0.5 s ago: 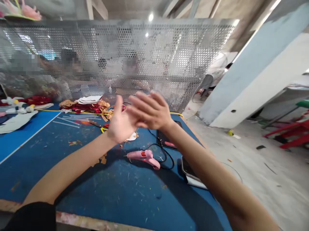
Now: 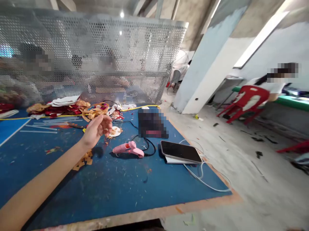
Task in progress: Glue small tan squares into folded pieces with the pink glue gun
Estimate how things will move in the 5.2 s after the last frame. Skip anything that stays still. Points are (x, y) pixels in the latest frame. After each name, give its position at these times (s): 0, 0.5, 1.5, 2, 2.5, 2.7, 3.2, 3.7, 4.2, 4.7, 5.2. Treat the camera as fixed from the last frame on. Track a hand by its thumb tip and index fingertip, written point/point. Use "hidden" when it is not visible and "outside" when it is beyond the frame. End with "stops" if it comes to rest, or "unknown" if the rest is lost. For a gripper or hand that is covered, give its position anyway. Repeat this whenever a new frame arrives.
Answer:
pink glue gun: (128, 149) (128, 149) (170, 129) (166, 133) (164, 133) (163, 134) (160, 137) (160, 137) (162, 135) (160, 136) (157, 137)
left hand: (105, 115)/(110, 121) (124, 198)/(134, 198) (125, 189)/(133, 167) (115, 152)/(118, 152) (111, 148)/(113, 150) (112, 148)/(113, 150) (110, 149)/(110, 152) (117, 132)/(116, 135) (130, 140)/(129, 142) (126, 144)/(124, 146) (126, 144)/(124, 145)

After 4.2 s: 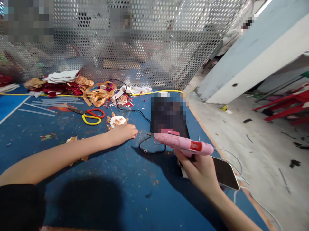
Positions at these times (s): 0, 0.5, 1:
pink glue gun: (184, 144) (181, 145) (176, 145)
left hand: (135, 136)/(133, 138) (130, 141)/(127, 142) (129, 140)/(127, 141)

